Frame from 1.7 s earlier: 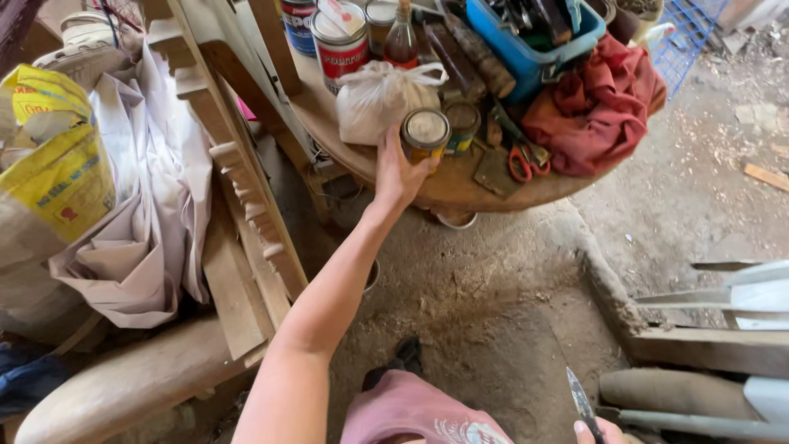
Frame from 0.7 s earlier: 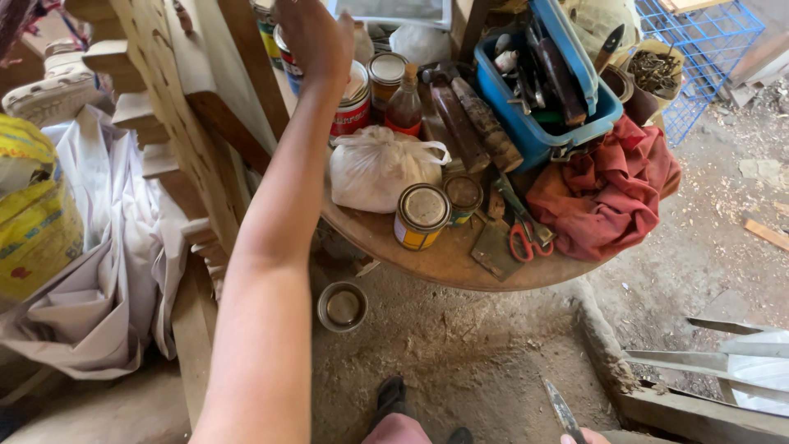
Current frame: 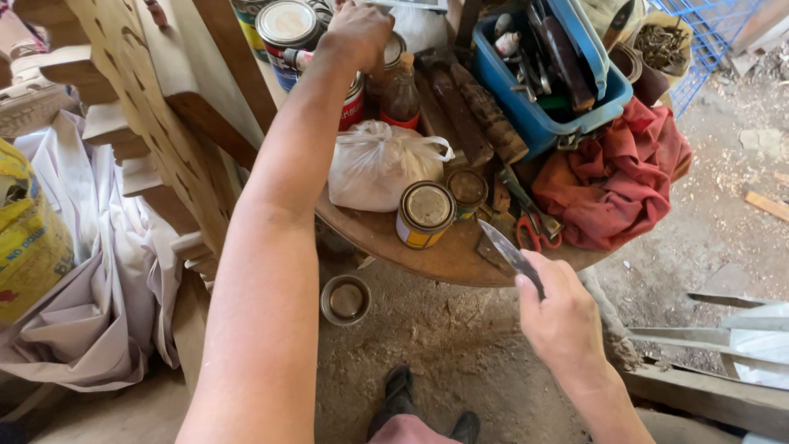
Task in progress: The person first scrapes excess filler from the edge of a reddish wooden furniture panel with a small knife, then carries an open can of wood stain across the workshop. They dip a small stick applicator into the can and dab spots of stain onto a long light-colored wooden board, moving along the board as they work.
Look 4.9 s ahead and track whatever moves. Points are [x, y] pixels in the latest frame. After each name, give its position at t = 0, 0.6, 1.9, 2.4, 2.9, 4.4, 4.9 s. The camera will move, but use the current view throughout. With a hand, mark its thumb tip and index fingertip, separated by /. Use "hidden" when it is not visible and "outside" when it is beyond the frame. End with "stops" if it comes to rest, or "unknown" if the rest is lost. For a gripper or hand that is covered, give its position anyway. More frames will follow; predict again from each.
small knife with dark handle: [514, 259] [523, 242] outside outside outside hidden hidden
yellow can of reddish-brown stain: [387, 64] hidden outside outside outside hidden hidden
round metal lid with yellow underside: [388, 49] hidden outside outside outside hidden hidden
right hand: [521, 278]/[526, 250] [500, 257]/[508, 262] outside outside outside unknown

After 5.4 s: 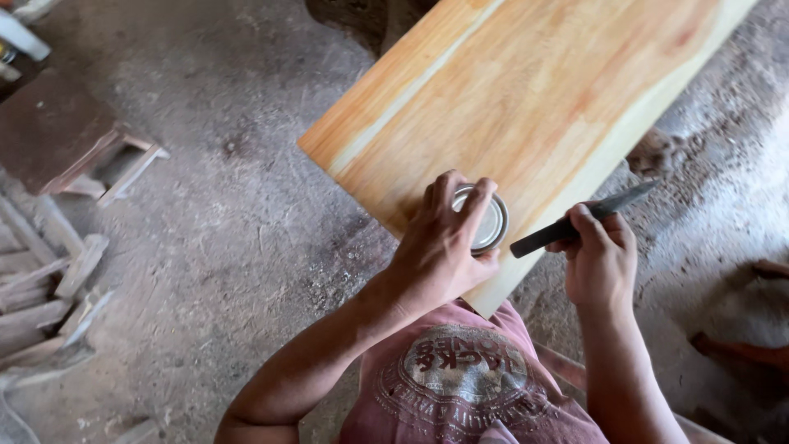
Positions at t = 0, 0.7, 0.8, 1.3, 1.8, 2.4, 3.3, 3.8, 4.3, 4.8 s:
small knife with dark handle: [582, 220] [547, 206] [529, 207] [461, 150] [571, 69] [678, 97] outside outside outside outside
yellow can of reddish-brown stain: [475, 220] [393, 170] stops
round metal lid with yellow underside: [478, 218] [398, 250] [403, 251] [424, 201] [530, 102] [626, 101] outside hidden hidden hidden
left hand: [492, 253]/[487, 183] [412, 249]/[405, 216] [416, 247]/[404, 216] [425, 214]/[409, 153] [492, 298]/[388, 226] [425, 225]/[363, 204] outside outside/[788, 94] outside outside
right hand: [582, 208]/[574, 212] [546, 218]/[536, 215] [530, 216]/[518, 214] [452, 179]/[440, 172] [547, 94]/[540, 99] [654, 98]/[646, 105] outside outside outside/[788, 179] outside

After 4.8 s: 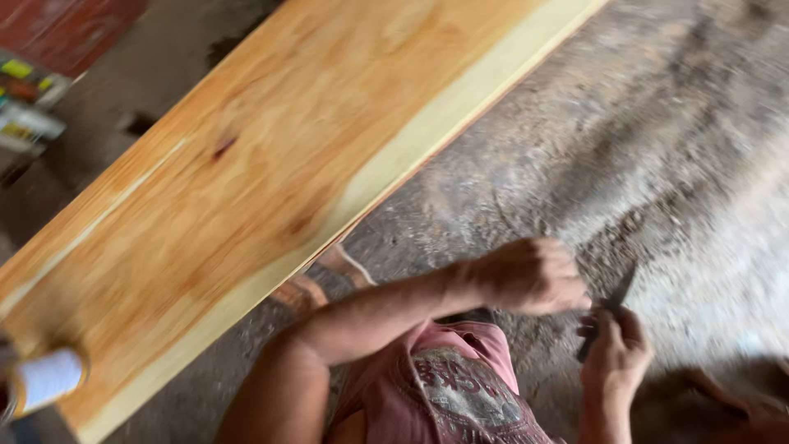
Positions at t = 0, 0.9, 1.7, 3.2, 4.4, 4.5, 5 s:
small knife with dark handle: [607, 311] [341, 268] [95, 365] [203, 322] [194, 322] [180, 348] [168, 339]
yellow can of reddish-brown stain: [39, 382] [39, 382] [78, 374] [31, 400] [26, 403] [20, 407] outside
left hand: [583, 294]/[558, 294] [93, 390]/outside [125, 365]/[37, 365] [84, 394]/[1, 397] [79, 397]/outside [74, 401]/outside [47, 440]/outside
right hand: [603, 310]/[600, 302] [344, 277]/[345, 273] [93, 366]/[93, 363] [211, 326]/[194, 320] [204, 331]/[190, 326] [190, 346]/[173, 343] [182, 348]/[166, 344]

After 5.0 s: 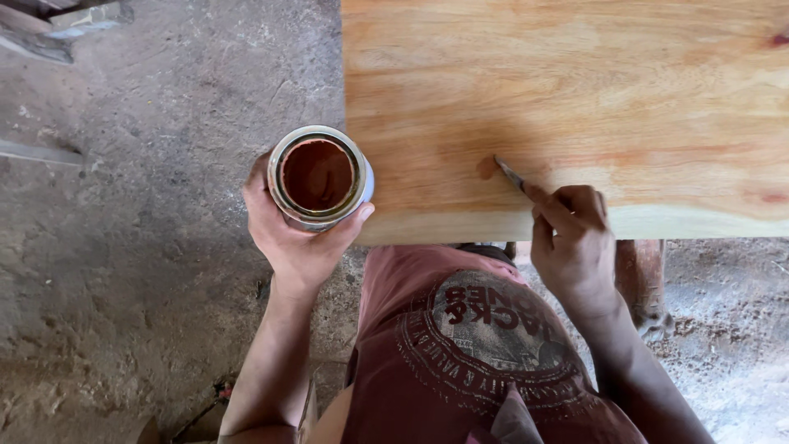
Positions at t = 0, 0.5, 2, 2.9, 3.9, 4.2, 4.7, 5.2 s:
small knife with dark handle: [530, 191] [513, 176] [533, 215] [517, 238] [599, 244] [543, 248] [603, 272] [749, 279]
yellow can of reddish-brown stain: [320, 179] [280, 188] [277, 200] [377, 212] [471, 219] [483, 218] [472, 200] [589, 226]
left hand: [369, 203]/[277, 153] [331, 207]/[235, 169] [322, 225]/[234, 186] [408, 249]/[349, 171] [476, 244]/[459, 173] [484, 242]/[469, 171] [488, 238]/[462, 153] [594, 255]/[596, 178]
right hand: [540, 213]/[528, 195] [520, 197]/[502, 181] [544, 227]/[519, 212] [544, 242]/[524, 222] [612, 260]/[591, 240] [521, 264]/[527, 235] [609, 279]/[618, 270] [750, 294]/[765, 283]

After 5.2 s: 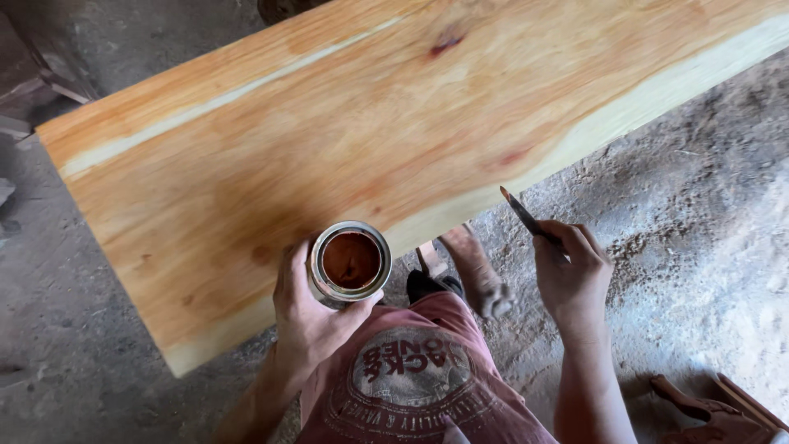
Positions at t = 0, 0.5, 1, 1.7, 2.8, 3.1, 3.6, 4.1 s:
small knife with dark handle: [534, 226] [594, 183] [579, 173] [572, 157] [589, 162] [597, 152] [598, 144] [579, 81]
yellow can of reddish-brown stain: [348, 264] [443, 245] [443, 248] [481, 217] [489, 206] [493, 207] [494, 206] [495, 201]
left hand: [377, 279]/[319, 232] [474, 254]/[409, 231] [475, 256]/[416, 234] [510, 220]/[454, 212] [517, 212]/[459, 190] [522, 214]/[464, 191] [522, 211]/[465, 189] [521, 204]/[469, 184]
right hand: [541, 236]/[544, 224] [600, 192]/[595, 180] [593, 177]/[579, 167] [578, 167]/[551, 167] [604, 160]/[588, 153] [611, 156]/[599, 149] [608, 136]/[595, 133] [590, 82]/[578, 72]

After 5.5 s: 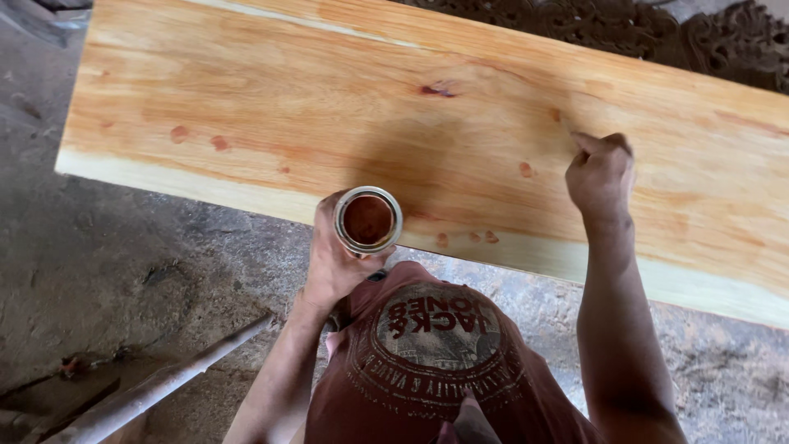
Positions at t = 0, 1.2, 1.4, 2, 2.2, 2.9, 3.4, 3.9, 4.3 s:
small knife with dark handle: [579, 138] [537, 216] [553, 208] [601, 195] [616, 180] [606, 151] [597, 142] [605, 150] [581, 150]
yellow can of reddish-brown stain: [366, 221] [447, 216] [453, 207] [459, 175] stops
left hand: [390, 249]/[348, 193] [441, 237]/[427, 177] [446, 229]/[437, 170] [401, 138]/[388, 76] [398, 65]/[359, 27] [398, 70]/[359, 37] [393, 74]/[360, 41] stops
right hand: [579, 146]/[570, 135] [502, 220]/[499, 219] [532, 210]/[524, 211] [608, 204]/[609, 189] [619, 187]/[618, 170] [617, 166]/[610, 146] [601, 165]/[596, 143] stops

